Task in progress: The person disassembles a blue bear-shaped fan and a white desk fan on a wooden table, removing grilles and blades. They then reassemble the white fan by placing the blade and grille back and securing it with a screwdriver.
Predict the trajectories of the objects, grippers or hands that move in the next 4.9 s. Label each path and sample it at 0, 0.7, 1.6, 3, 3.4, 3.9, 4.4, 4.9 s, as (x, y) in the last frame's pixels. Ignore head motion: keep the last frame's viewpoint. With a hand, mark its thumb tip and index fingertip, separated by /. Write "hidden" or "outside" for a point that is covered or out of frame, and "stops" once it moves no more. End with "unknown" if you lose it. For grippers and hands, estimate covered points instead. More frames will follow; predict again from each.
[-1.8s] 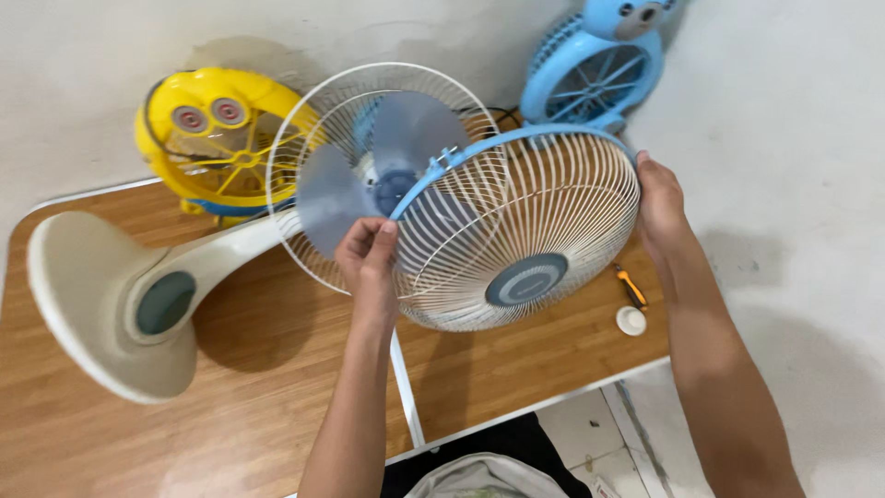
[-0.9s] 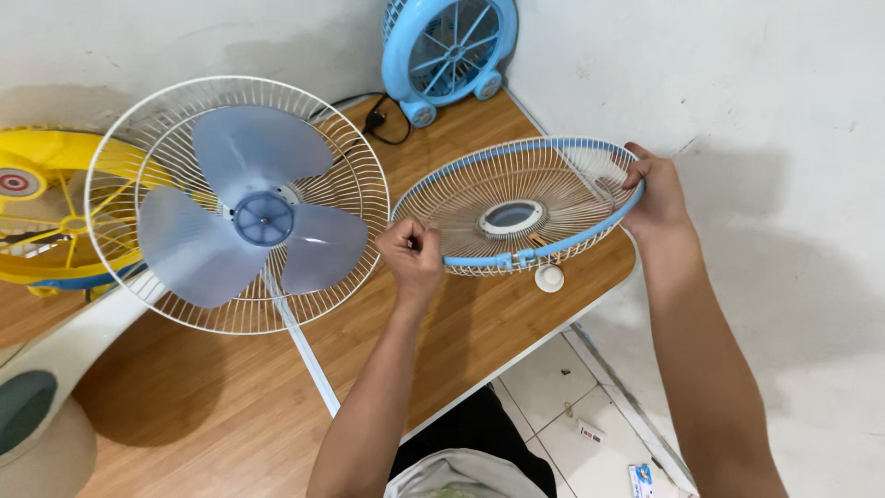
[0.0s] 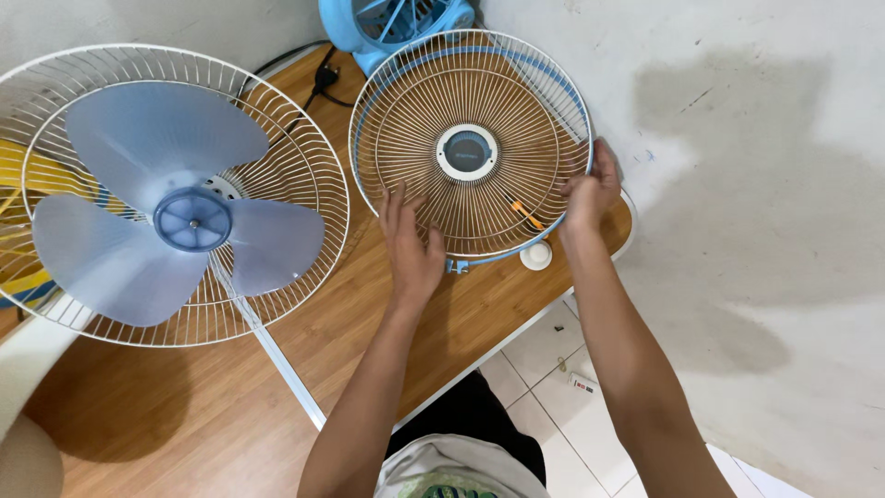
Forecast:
white front fan grille with blue rim: (470, 147) (467, 148) (452, 179) stops
translucent blue fan blade: (189, 219) (189, 219) (209, 239) (225, 237) (221, 239) (204, 272) (187, 362) (198, 441)
left hand: (429, 230)/(422, 198) (407, 235)/(399, 204) (159, 305)/(67, 279) (165, 306)/(95, 266) (172, 309)/(87, 275) (158, 353)/(57, 330) (143, 444)/(6, 449) outside
right hand: (573, 183)/(599, 138) (495, 180)/(529, 125) (172, 277)/(178, 226) (178, 265)/(195, 229) (170, 280)/(183, 237) (159, 328)/(161, 289) (139, 436)/(130, 404) (129, 481)/outside

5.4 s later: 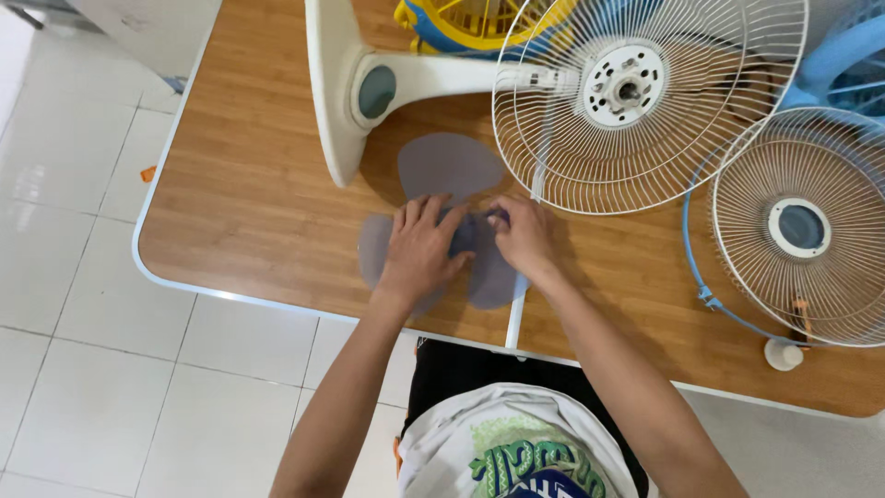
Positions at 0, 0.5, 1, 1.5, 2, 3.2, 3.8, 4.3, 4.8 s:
translucent blue fan blade: (454, 228) (436, 213) (442, 207) (433, 199) (417, 203) stops
small white blade cap nut: (784, 354) (784, 354) (784, 354) (784, 354) (784, 354) hidden (827, 346) (817, 353) (785, 351)
left hand: (465, 260)/(465, 212) (447, 234)/(439, 192) (446, 221)/(444, 175) (443, 220)/(443, 172) (507, 194)/(506, 158) (805, 264)/(820, 245) (823, 327)/(863, 302) (801, 299)/(836, 283) (805, 326)/(841, 294)
right hand: (493, 221)/(490, 212) (474, 217)/(477, 191) (461, 232)/(462, 183) (472, 219)/(473, 182) (519, 193)/(512, 172) (871, 284)/(877, 263) (856, 353)/outside (839, 354)/(879, 350) (817, 351)/(843, 345)

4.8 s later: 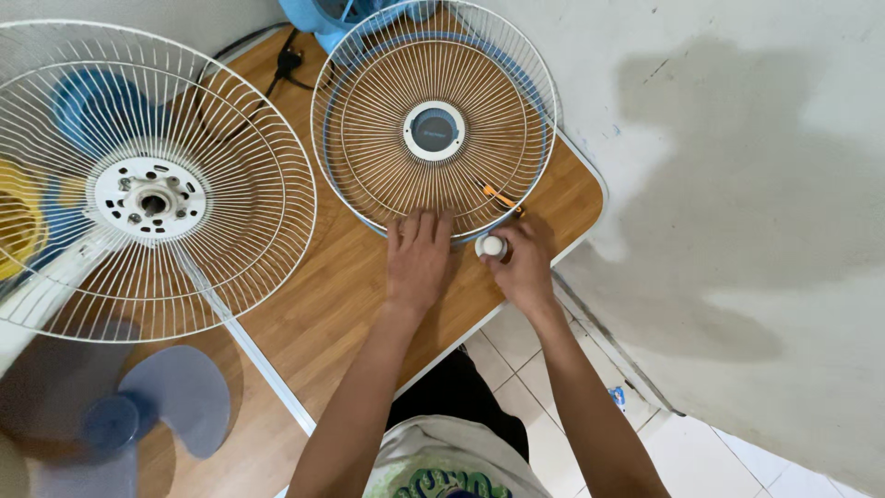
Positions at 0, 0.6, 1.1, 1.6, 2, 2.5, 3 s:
translucent blue fan blade: (113, 422) (113, 422) (113, 422) (113, 422) (113, 422) (113, 422) (123, 450)
small white blade cap nut: (491, 248) (420, 282) (380, 284) (380, 281) (378, 294) (376, 308) (376, 308)
left hand: (456, 249)/(447, 209) (417, 309)/(400, 267) (373, 306)/(359, 271) (379, 304)/(357, 273) (320, 309)/(300, 285) (162, 439)/(138, 424) outside
right hand: (483, 255)/(493, 234) (408, 295)/(412, 272) (371, 298)/(371, 275) (396, 284)/(400, 273) (333, 307)/(331, 298) (195, 427)/(176, 414) outside

